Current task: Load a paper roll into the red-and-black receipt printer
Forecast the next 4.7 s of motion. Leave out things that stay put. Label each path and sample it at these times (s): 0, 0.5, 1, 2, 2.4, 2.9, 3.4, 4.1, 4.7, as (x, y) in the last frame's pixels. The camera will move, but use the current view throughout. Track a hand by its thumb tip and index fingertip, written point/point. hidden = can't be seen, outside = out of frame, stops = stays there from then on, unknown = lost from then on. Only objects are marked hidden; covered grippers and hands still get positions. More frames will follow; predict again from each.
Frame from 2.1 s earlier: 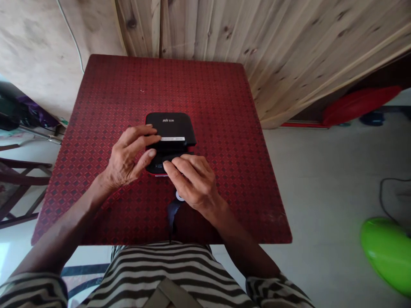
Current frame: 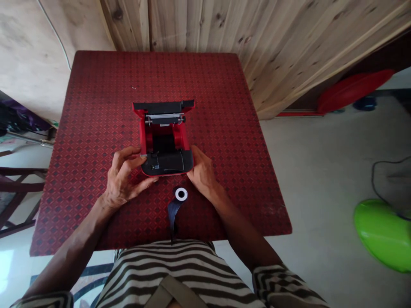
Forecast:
black paper roll with white core: (164, 145) (161, 143) (166, 143) (211, 160) (214, 158) stops
black paper roll with white core: (181, 195) (181, 195) (181, 195) (181, 195) (181, 195) (176, 155) (163, 142) (161, 149) hidden
left hand: (157, 178)/(147, 158) (155, 179)/(146, 157) (155, 178)/(146, 156) (155, 178)/(145, 155) (156, 178)/(146, 156) (155, 179)/(146, 156) (156, 179)/(147, 157) (138, 147)/(121, 106) (160, 176)/(160, 140)
right hand: (186, 157)/(181, 155) (161, 139)/(157, 141) (169, 146)/(164, 140) (209, 165)/(209, 154) (190, 199)/(186, 185) (183, 164)/(176, 154) (169, 142)/(166, 146) (167, 159)/(162, 160) (173, 164)/(163, 165)

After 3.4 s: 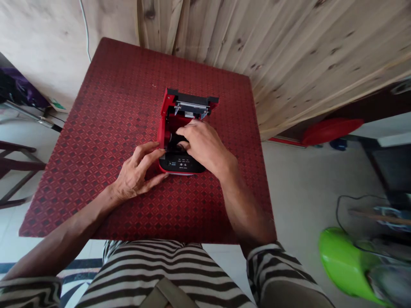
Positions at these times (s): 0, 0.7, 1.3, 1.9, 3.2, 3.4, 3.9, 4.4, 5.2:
black paper roll with white core: (177, 139) (181, 145) hidden hidden hidden hidden (182, 141) (175, 137) (203, 200)
left hand: (165, 174)/(165, 151) (167, 138)/(160, 95) (177, 170)/(183, 136) (177, 174)/(182, 144) (168, 173)/(168, 152) (169, 173)/(166, 153) (168, 173)/(163, 152) (169, 174)/(168, 152) (170, 175)/(168, 152)
right hand: (183, 141)/(178, 144) (186, 156)/(180, 156) (191, 161)/(181, 161) (192, 167)/(193, 156) (180, 174)/(208, 147) (180, 174)/(207, 147) (193, 172)/(210, 148) (179, 140)/(171, 139) (204, 209)/(198, 192)

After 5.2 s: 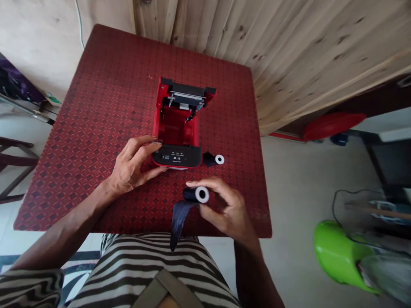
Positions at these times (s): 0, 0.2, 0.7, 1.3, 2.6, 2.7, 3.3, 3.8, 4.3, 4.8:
red-and-black receipt printer: (180, 127) (179, 127) (178, 127) (179, 127) (181, 126) (181, 126) (180, 131) (180, 134) (178, 136) (175, 136)
black paper roll with white core: (216, 160) (216, 160) (216, 160) (274, 194) (175, 139) (176, 139) (179, 138) hidden hidden hidden
black paper roll with white core: (197, 194) (189, 190) stops
left hand: (165, 169)/(162, 146) (165, 169)/(162, 145) (163, 167)/(161, 143) (164, 168)/(163, 145) (160, 161)/(156, 130) (159, 144)/(154, 115) (175, 101)/(175, 85) (163, 165)/(175, 136) (170, 174)/(175, 137) (160, 167)/(159, 147)
right hand: (199, 203)/(193, 186) (188, 196)/(183, 182) (217, 170)/(228, 155) (242, 185)/(234, 168) (177, 168)/(174, 155) (178, 165)/(174, 161) (184, 166)/(173, 167) (181, 172)/(173, 170) (194, 163)/(192, 153) (194, 146)/(189, 147)

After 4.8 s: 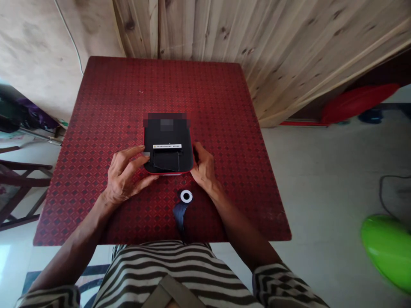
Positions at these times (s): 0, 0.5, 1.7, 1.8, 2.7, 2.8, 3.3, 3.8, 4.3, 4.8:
red-and-black receipt printer: (168, 145) (168, 145) (167, 137) stops
black paper roll with white core: hidden hidden (163, 141) (164, 139) (218, 146) (216, 147) stops
black paper roll with white core: (186, 197) (186, 197) (186, 197) (186, 197) (186, 197) (186, 197) (186, 197) (190, 187) (165, 141) (164, 145)
right hand: (188, 151)/(184, 153) (184, 157)/(184, 156) (169, 138)/(162, 139) (167, 136)/(161, 137) (215, 153)/(216, 143) (212, 154)/(213, 144) (220, 183)/(217, 180) (189, 190)/(179, 177) (171, 142)/(165, 143) (170, 141)/(154, 143)

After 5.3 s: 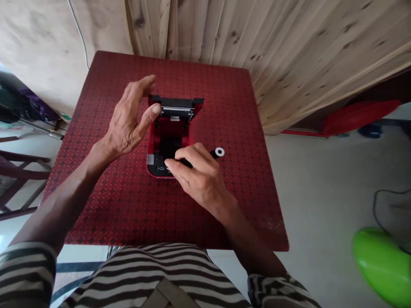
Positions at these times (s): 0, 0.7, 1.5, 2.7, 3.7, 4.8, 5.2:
red-and-black receipt printer: (172, 139) (174, 144) (173, 147) (173, 147) (172, 137) stops
black paper roll with white core: (170, 148) (170, 148) (170, 148) (170, 148) (167, 142) (166, 142) (184, 135)
left hand: (161, 109)/(154, 80) (163, 175)/(169, 146) (159, 180)/(153, 157) (155, 177)/(150, 158) (159, 178)/(152, 156) stops
right hand: (174, 161)/(166, 166) (175, 171)/(164, 169) (193, 178)/(201, 153) (171, 177)/(190, 165) (171, 136)/(164, 138) (171, 137)/(164, 134) (183, 142)/(176, 134)

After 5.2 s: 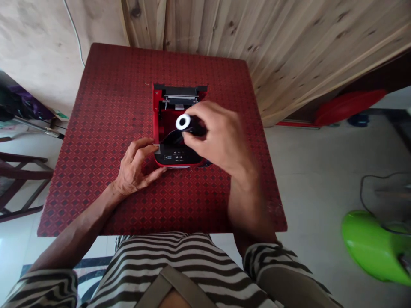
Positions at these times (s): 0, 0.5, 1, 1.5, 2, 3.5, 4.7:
red-and-black receipt printer: (177, 127) (176, 128) (175, 127) (175, 127) (177, 127) (178, 134) (179, 136)
black paper roll with white core: (221, 141) (221, 141) (221, 141) (218, 141) (176, 132) (176, 140) hidden
black paper roll with white core: (189, 124) (189, 191) (184, 191) stops
left hand: (164, 169)/(158, 146) (164, 169)/(157, 146) (163, 167)/(158, 144) (164, 167)/(158, 146) (164, 169)/(158, 146) (165, 123)/(174, 108) (162, 170)/(160, 149)
right hand: (188, 131)/(181, 123) (183, 198)/(183, 187) (213, 185)/(214, 180) (215, 149)/(216, 139) (178, 136)/(172, 131) (180, 154)/(170, 153) (207, 151)/(202, 148)

